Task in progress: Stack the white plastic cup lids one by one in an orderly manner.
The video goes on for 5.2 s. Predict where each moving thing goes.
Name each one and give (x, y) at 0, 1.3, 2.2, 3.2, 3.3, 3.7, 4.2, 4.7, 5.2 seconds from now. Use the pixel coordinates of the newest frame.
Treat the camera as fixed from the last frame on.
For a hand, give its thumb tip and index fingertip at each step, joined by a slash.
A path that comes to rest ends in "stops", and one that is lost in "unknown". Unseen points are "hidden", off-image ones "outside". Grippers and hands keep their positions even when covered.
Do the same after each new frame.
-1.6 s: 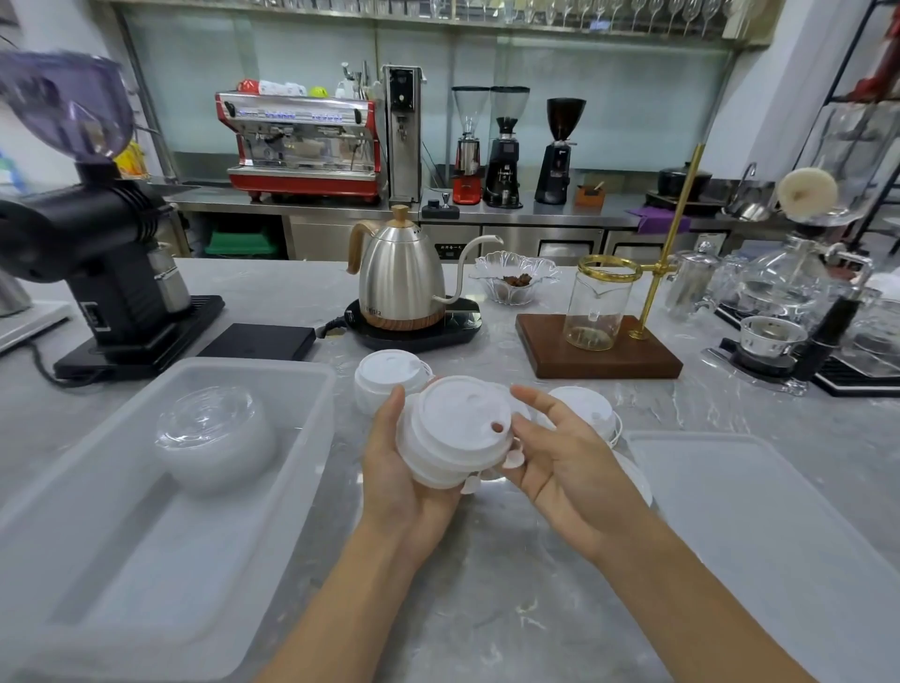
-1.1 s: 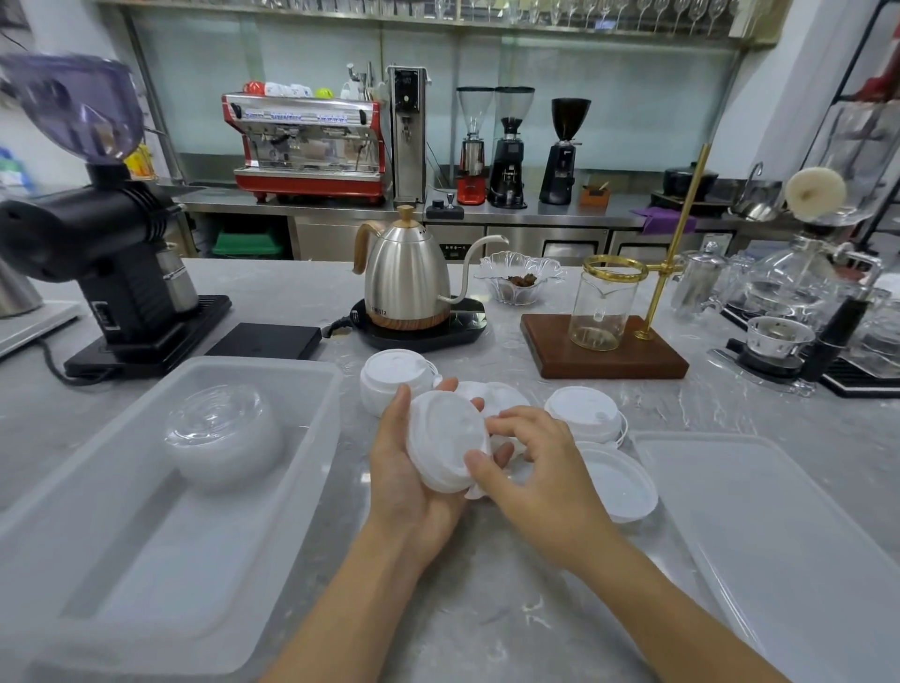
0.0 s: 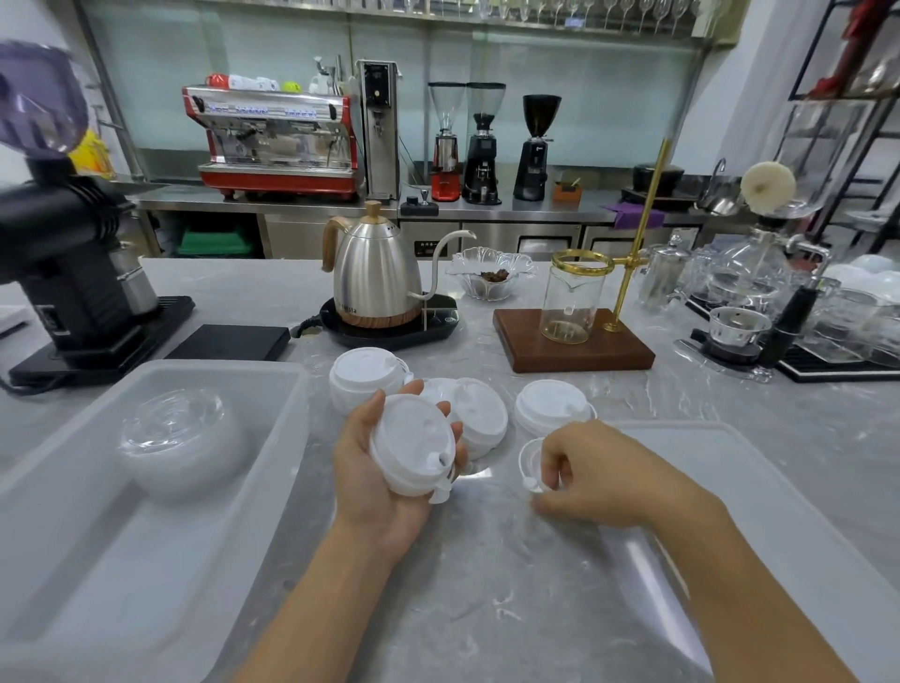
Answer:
stack of white plastic cup lids: (412, 445) (415, 441) (427, 443) (421, 448) (420, 448) (419, 447) (425, 454) (434, 448) (434, 451)
white plastic cup lid: (554, 466) (417, 436) (428, 437) (423, 440) (422, 440) (421, 439) hidden hidden hidden
white plastic cup lid: (551, 408) (551, 408) (551, 408) (553, 429) (553, 430) (562, 402) (461, 432) (452, 438) (469, 399)
left hand: (394, 394)/(433, 381) (386, 383)/(438, 376) (406, 390)/(452, 379) (397, 394)/(441, 383) (397, 395)/(440, 383) (396, 396)/(438, 383) (415, 397)/(453, 383) (423, 399)/(467, 392) (406, 390)/(458, 386)
right hand: (535, 499)/(556, 490) (422, 481)/(453, 434) (413, 492)/(444, 401) (518, 443)/(555, 411) (517, 445)/(554, 403) (526, 415)/(570, 372) (427, 479)/(462, 384) (409, 500)/(443, 386) (469, 414)/(466, 364)

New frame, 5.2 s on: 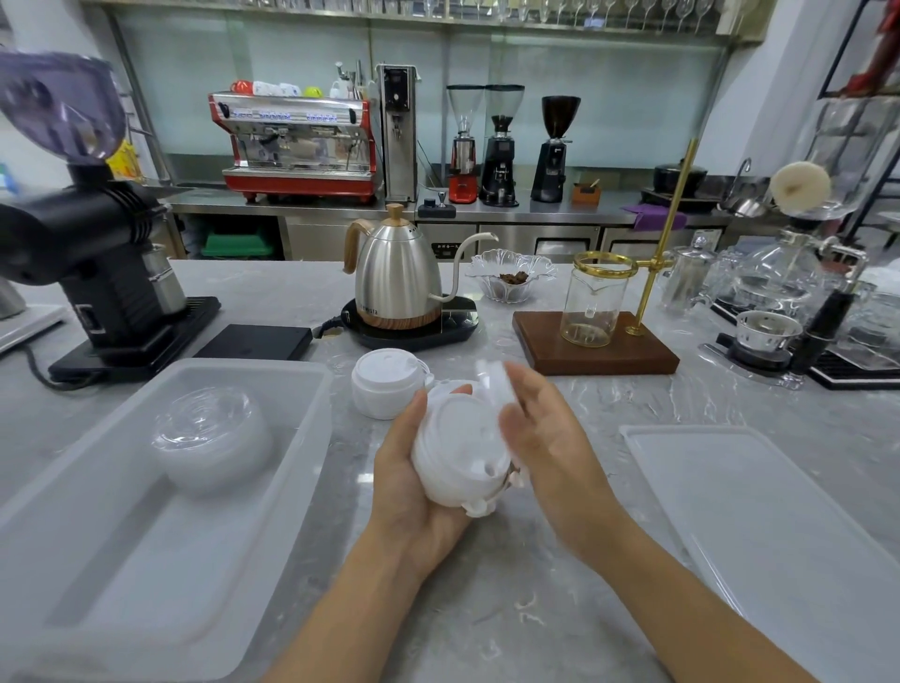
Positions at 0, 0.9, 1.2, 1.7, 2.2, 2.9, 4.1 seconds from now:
stack of white plastic cup lids: (457, 453) (457, 451) (464, 453) (450, 453) (404, 444) (417, 441) (448, 472)
white plastic cup lid: (495, 401) (472, 441) (475, 447) (459, 445) (409, 432) (422, 429) hidden
white plastic cup lid: (502, 404) (502, 404) (502, 404) (502, 404) (490, 413) (501, 372) (457, 456)
left hand: (430, 392)/(481, 389) (434, 392)/(501, 402) (433, 389)/(502, 408) (440, 401)/(483, 398) (392, 391)/(420, 396) (396, 382)/(442, 390) (430, 390)/(494, 412)
right hand: (497, 417)/(491, 367) (439, 500)/(459, 391) (445, 469)/(461, 390) (461, 451)/(448, 384) (459, 435)/(523, 367) (490, 383)/(526, 336) (473, 507)/(438, 396)

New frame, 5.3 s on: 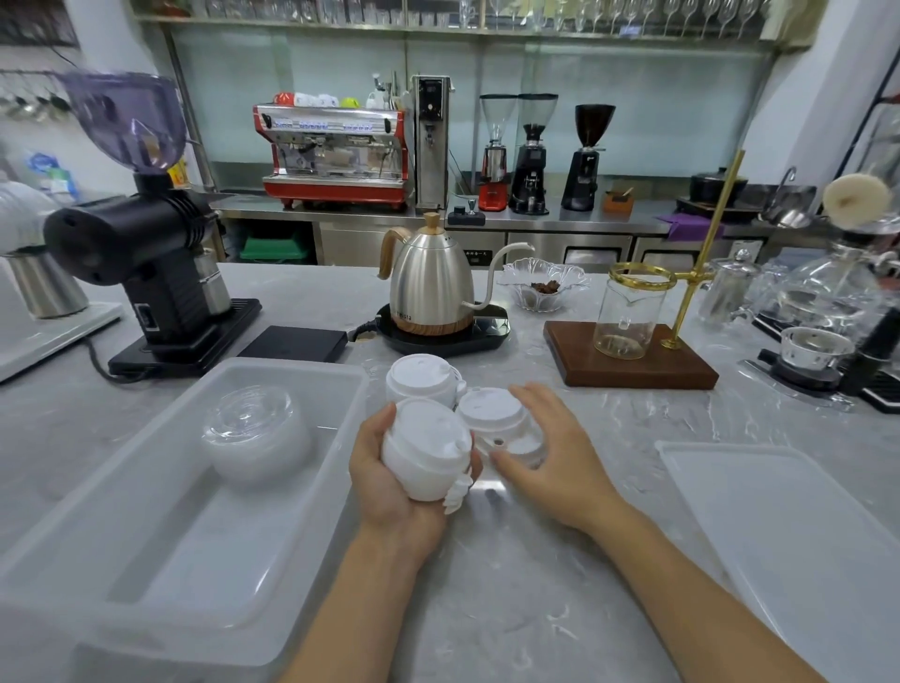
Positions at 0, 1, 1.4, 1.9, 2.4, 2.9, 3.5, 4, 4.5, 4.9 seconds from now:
stack of white plastic cup lids: (425, 451) (442, 465) (468, 471) (469, 470) (479, 481) (481, 481) (466, 469) (432, 446) (436, 447) (458, 458)
white plastic cup lid: (492, 413) (482, 426) (483, 450) (481, 458) (488, 470) (489, 470) (476, 457) (439, 428) (445, 428) hidden
white plastic cup lid: (520, 445) (520, 445) (520, 445) (520, 445) (520, 445) (520, 445) (520, 445) (533, 459) (531, 408) (489, 445)
left hand: (409, 406)/(454, 401) (424, 404)/(475, 397) (455, 401)/(505, 402) (454, 401)/(510, 415) (459, 397)/(529, 431) (476, 412)/(529, 426) (461, 415)/(507, 407) (413, 398)/(461, 393) (416, 396)/(462, 395) (451, 405)/(491, 408)
right hand: (489, 449)/(507, 385) (495, 477)/(485, 385) (468, 471)/(454, 410) (489, 499)/(472, 399) (513, 506)/(478, 410) (493, 509)/(468, 415) (488, 502)/(465, 423) (501, 477)/(524, 403) (514, 440)/(537, 359) (481, 481)/(501, 368)

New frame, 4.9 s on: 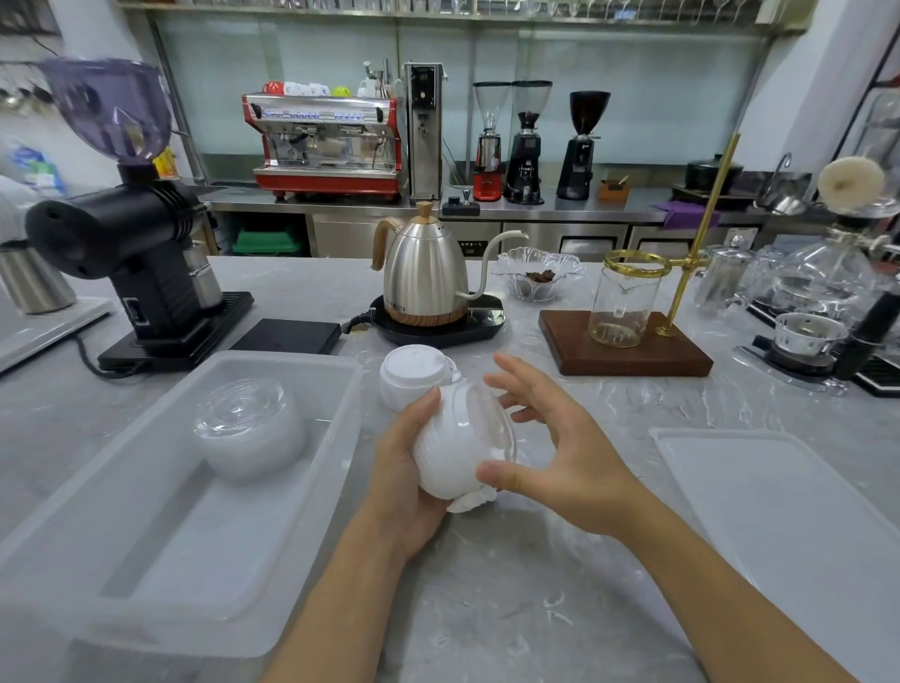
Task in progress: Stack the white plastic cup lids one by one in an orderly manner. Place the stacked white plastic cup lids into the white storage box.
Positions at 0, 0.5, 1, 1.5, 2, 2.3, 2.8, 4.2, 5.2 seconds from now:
stack of white plastic cup lids: (453, 448) (461, 451) (459, 436) (488, 448) (458, 396) (268, 370) (222, 458) (262, 497) (280, 492)
white plastic cup lid: (482, 434) (478, 437) (469, 419) (500, 434) hidden hidden hidden hidden hidden
left hand: (445, 395)/(486, 397) (459, 392)/(500, 395) (456, 399)/(480, 382) (488, 415)/(512, 399) (467, 376)/(444, 369) (266, 346)/(275, 363) (208, 432)/(205, 451) (251, 449)/(232, 474) (262, 408)/(290, 386)
right hand: (476, 471)/(495, 357) (479, 482)/(481, 369) (552, 380)/(551, 349) (513, 417)/(493, 415) (490, 375)/(478, 357) (315, 315)/(320, 326) (276, 365)/(298, 402) (273, 468)/(274, 425) (283, 471)/(286, 443)

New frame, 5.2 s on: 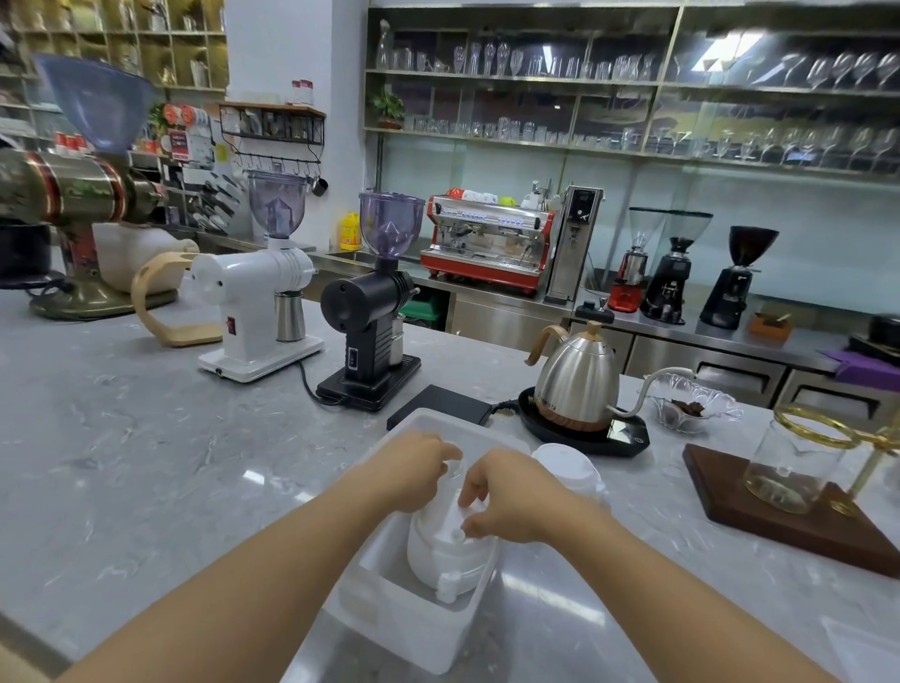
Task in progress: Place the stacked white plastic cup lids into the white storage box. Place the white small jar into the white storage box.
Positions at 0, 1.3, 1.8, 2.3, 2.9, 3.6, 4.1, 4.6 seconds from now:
short jar-like stack of white lids: (567, 472) (567, 472) (569, 469) (605, 499) (635, 543) (557, 448) (410, 463) (376, 510)
left hand: (438, 464)/(457, 452) (607, 505)/(591, 497) (574, 473)/(543, 472) (565, 493)/(561, 489) (617, 536)/(564, 500) (521, 400)/(500, 399) (402, 436)/(391, 447) (363, 465)/(349, 467)
right hand: (459, 525)/(460, 502) (633, 489)/(628, 478) (592, 467)/(575, 456) (616, 491)/(619, 491) (648, 535)/(652, 523) (578, 424)/(576, 392) (419, 415)/(419, 390) (388, 460)/(381, 441)

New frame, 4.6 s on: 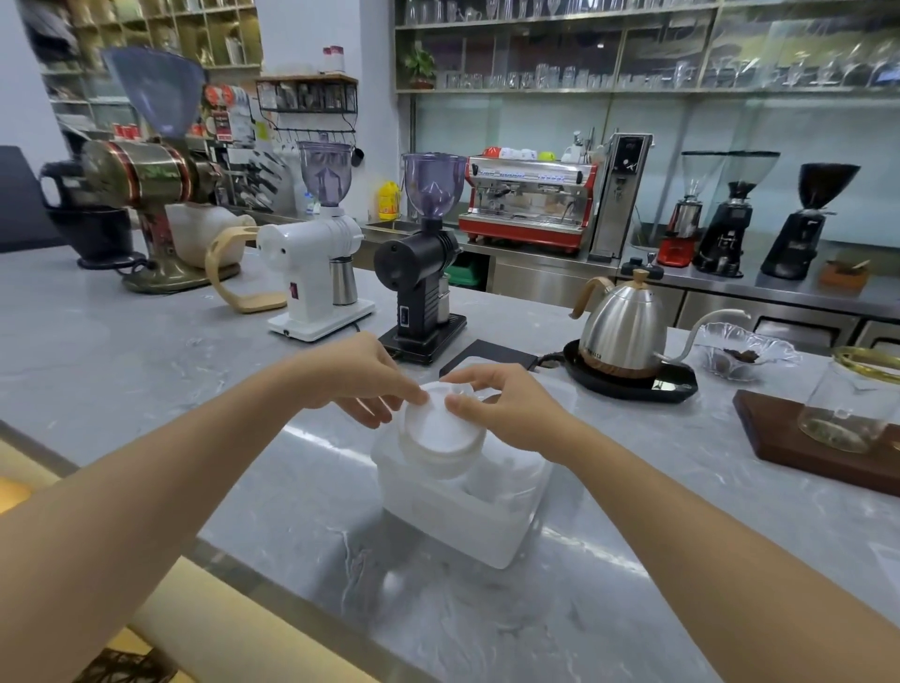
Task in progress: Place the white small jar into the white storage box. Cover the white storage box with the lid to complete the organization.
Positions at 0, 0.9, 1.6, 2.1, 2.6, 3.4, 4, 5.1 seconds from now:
short jar-like stack of white lids: (443, 427) (443, 470) (448, 478) (448, 489) (446, 501) (468, 499) (468, 499) hidden
left hand: (426, 399)/(412, 403) (451, 463)/(439, 414) (472, 469)/(473, 451) (476, 490)/(472, 478) (486, 501)/(468, 462) (523, 450)/(509, 425) (722, 473)/(714, 460) outside
right hand: (447, 395)/(440, 380) (450, 422)/(435, 425) (476, 456)/(468, 455) (477, 451)/(464, 445) (480, 454)/(468, 432) (518, 416)/(509, 415) (733, 463)/(718, 460) outside

